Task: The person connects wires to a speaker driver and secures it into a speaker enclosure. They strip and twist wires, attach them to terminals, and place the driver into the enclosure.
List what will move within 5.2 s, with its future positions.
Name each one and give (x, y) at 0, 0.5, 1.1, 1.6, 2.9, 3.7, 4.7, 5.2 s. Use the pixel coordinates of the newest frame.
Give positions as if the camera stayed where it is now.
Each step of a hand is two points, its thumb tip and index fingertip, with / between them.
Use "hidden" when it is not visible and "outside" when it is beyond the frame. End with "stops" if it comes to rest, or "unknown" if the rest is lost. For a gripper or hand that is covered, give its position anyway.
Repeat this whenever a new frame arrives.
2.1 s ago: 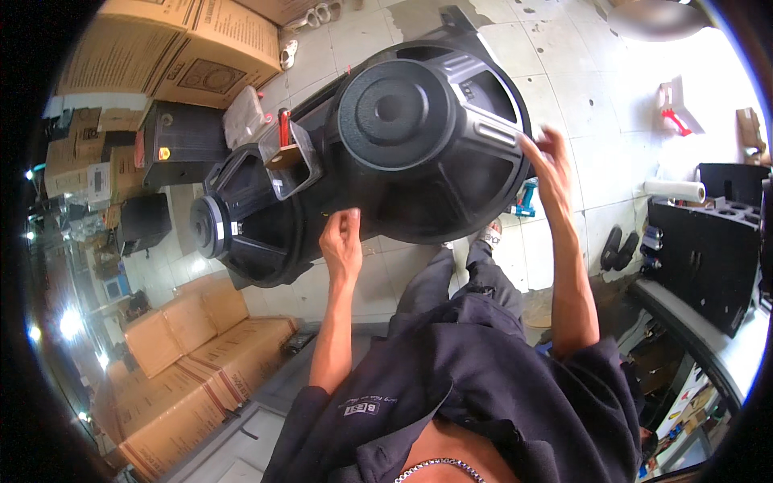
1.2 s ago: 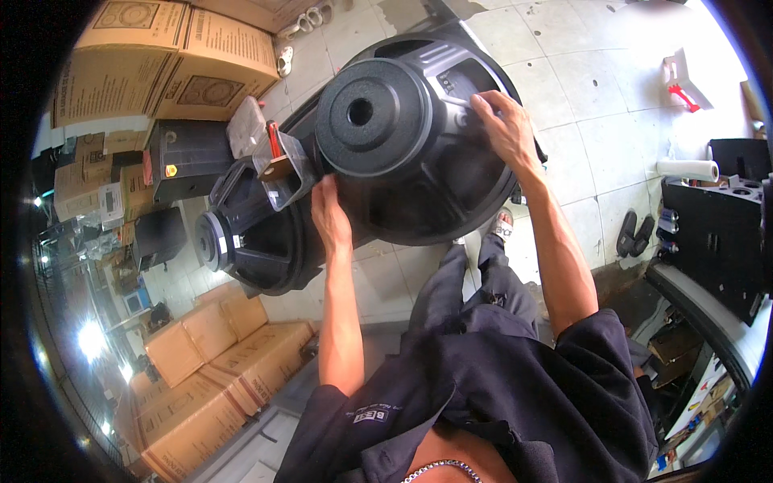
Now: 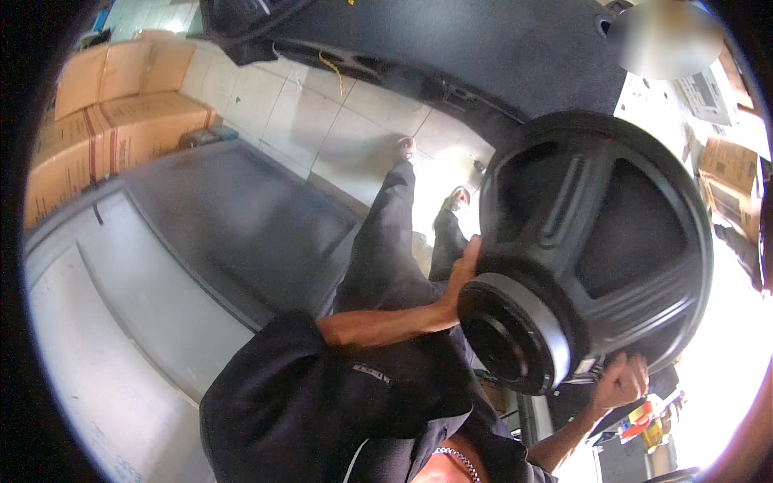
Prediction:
large black speaker driver: (580, 260) (436, 223) (435, 158) (440, 152) (442, 168) stops
red and black twisted wire: hidden hidden hidden hidden hidden hidden (474, 106) (446, 156)
left hand: (472, 245)/(493, 257) (363, 253)/(394, 244) (402, 181)/(413, 172) (419, 176)/(424, 164) (416, 148)/(421, 142) (458, 86)/(457, 79) (470, 126)/(473, 120) (455, 168)/(457, 166)
right hand: (623, 353)/(613, 376) (478, 259)/(485, 274) (460, 153)/(465, 154) (468, 142)/(475, 143) (457, 86)/(464, 74) (466, 88)/(469, 83) (518, 97)/(513, 95) (456, 172)/(457, 160)

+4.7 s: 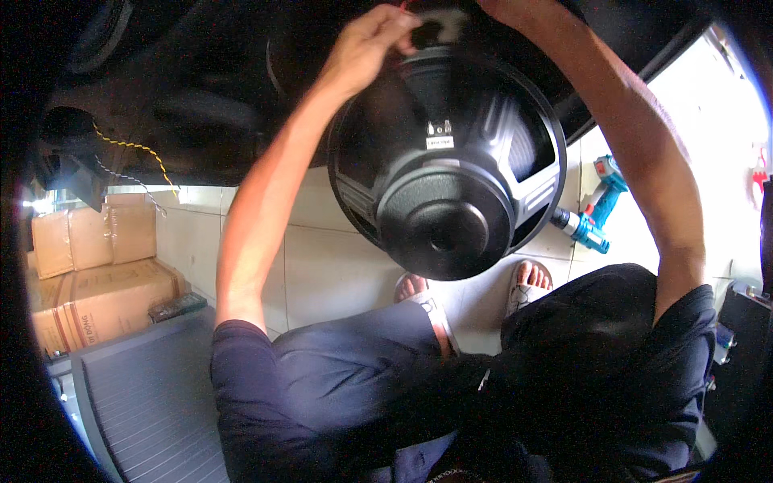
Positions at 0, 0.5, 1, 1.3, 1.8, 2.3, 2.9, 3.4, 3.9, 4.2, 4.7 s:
red and black twisted wire: (406, 6) (382, 88) (426, 88) (452, 66) (449, 53) (390, 54) (443, 85) (407, 91) (415, 39) (399, 56) (405, 63)
left hand: (410, 16)/(417, 20) (435, 111)/(447, 118) (415, 162)/(410, 166) (347, 172)/(340, 187) (387, 162)/(387, 143) (156, 157)/(156, 159) unknown
right hand: outside (439, 108)/(424, 80) (444, 150)/(446, 147) (455, 146)/(460, 144) (475, 159)/(484, 153) (469, 123)/(468, 116) (464, 100)/(465, 95) (437, 107)/(444, 113) (457, 136)/(463, 134) (457, 129)/(453, 135) (440, 87)/(438, 97)

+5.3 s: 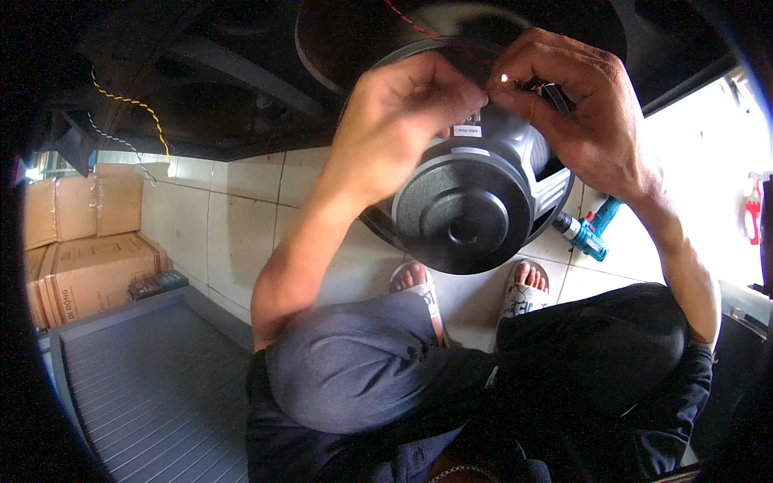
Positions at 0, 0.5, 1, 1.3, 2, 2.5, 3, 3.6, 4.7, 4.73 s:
red and black twisted wire: (465, 48) (468, 45) (437, 66) (496, 98) (480, 49) (467, 59) (456, 25) (450, 62) (481, 31) (482, 30)
left hand: (467, 99)/(474, 100) (452, 96)/(456, 78) (457, 109)/(468, 102) (449, 88)/(474, 107) (439, 87)/(458, 107) (472, 138)/(467, 140) (452, 117)/(454, 131) (428, 136)/(437, 129) (425, 128)/(438, 119) (418, 121)/(436, 120)
right hand: (509, 92)/(507, 89) (516, 93)/(521, 84) (516, 104)/(511, 80) (519, 100)/(522, 89) (507, 98)/(507, 45) (499, 87)/(488, 50) (492, 122)/(484, 79) (486, 144)/(482, 116) (527, 112)/(548, 123) (529, 110)/(552, 123)

